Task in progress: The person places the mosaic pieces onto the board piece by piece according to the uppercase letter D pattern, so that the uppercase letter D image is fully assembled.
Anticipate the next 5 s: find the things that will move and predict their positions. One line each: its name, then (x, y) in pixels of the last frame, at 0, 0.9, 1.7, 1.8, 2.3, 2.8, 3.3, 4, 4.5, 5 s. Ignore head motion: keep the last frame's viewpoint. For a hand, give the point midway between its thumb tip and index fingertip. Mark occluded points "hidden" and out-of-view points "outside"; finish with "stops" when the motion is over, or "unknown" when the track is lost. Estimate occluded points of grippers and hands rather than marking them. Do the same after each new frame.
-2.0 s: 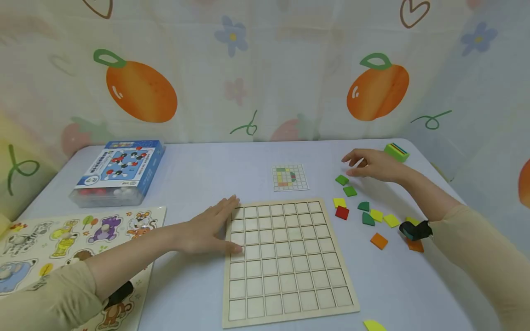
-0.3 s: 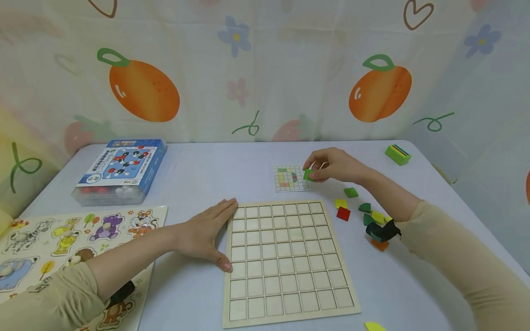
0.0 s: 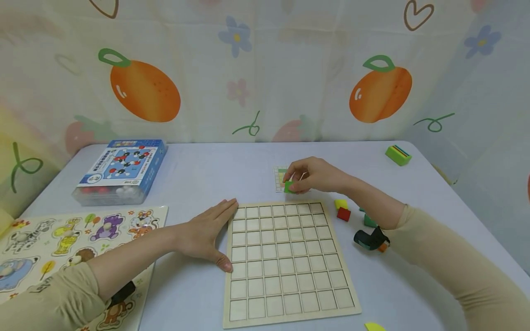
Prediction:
light green square tile: (288, 187) (257, 215) (253, 223) stops
right hand: (282, 186) (250, 214) (246, 221) (246, 221) (246, 222) (250, 215) (289, 188) (335, 185) (344, 194) (346, 194)

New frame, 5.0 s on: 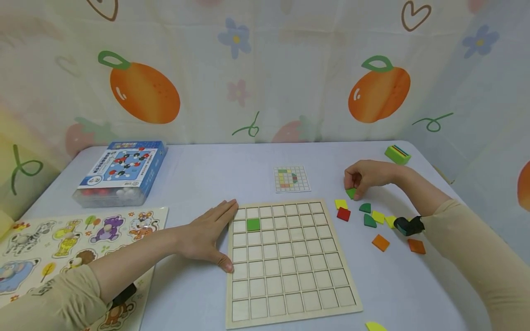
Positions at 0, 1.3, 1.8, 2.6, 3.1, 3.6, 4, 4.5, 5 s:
light green square tile: (352, 193) (307, 192) (282, 202) (266, 222) stops
right hand: (345, 194) (300, 191) (275, 202) (260, 219) stops

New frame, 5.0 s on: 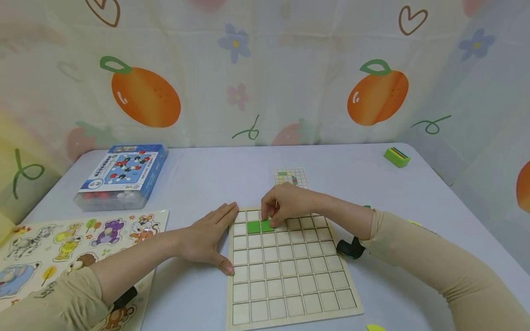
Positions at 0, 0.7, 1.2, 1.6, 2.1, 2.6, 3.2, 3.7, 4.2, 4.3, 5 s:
yellow square tile: (341, 206) (341, 206) (341, 206) (343, 206) (341, 198) (325, 196) (290, 209) (281, 221) stops
right hand: (263, 223) (323, 196) (335, 207) (337, 209) (335, 201) (315, 195) (281, 206) (273, 217) (273, 221) stops

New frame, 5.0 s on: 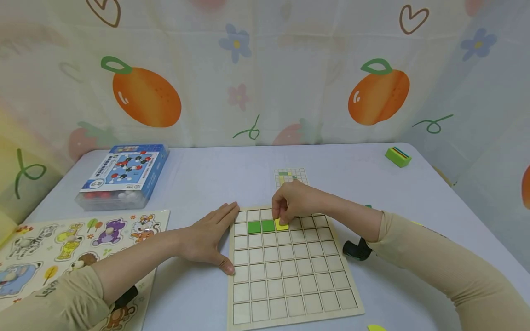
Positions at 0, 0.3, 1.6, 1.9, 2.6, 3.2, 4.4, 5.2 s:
dark green quarter-circle tile: (369, 206) (369, 206) (369, 206) (369, 206) (361, 205) (326, 204) (298, 236) (298, 237)
right hand: (274, 222) (281, 213) (361, 210) (359, 211) (353, 206) (318, 207) (290, 232) (291, 233)

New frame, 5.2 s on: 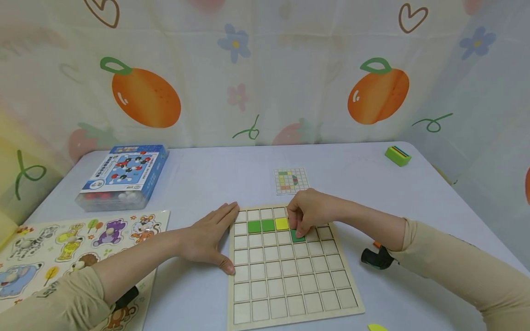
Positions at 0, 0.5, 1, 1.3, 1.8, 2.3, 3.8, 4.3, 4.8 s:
red square tile: (344, 216) (344, 216) (344, 216) (344, 216) (344, 216) (344, 216) (310, 233) (300, 246) (301, 249)
right hand: (291, 233) (293, 230) (316, 211) (335, 210) (339, 217) (339, 218) (302, 230) (294, 243) (295, 246)

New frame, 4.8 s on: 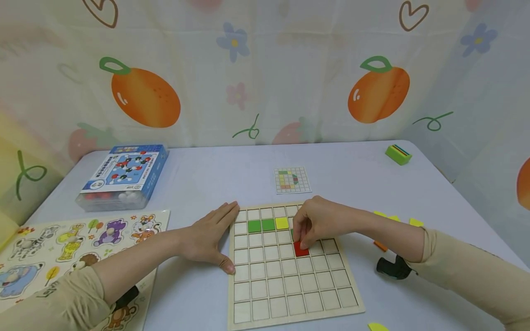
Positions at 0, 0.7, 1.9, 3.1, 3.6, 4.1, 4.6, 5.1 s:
dark green quarter-circle tile: (371, 222) (371, 222) (371, 222) (368, 222) (367, 226) (367, 225) (345, 225) (313, 240)
right hand: (295, 246) (293, 247) (333, 204) (361, 224) (359, 225) (360, 227) (339, 223) (309, 238)

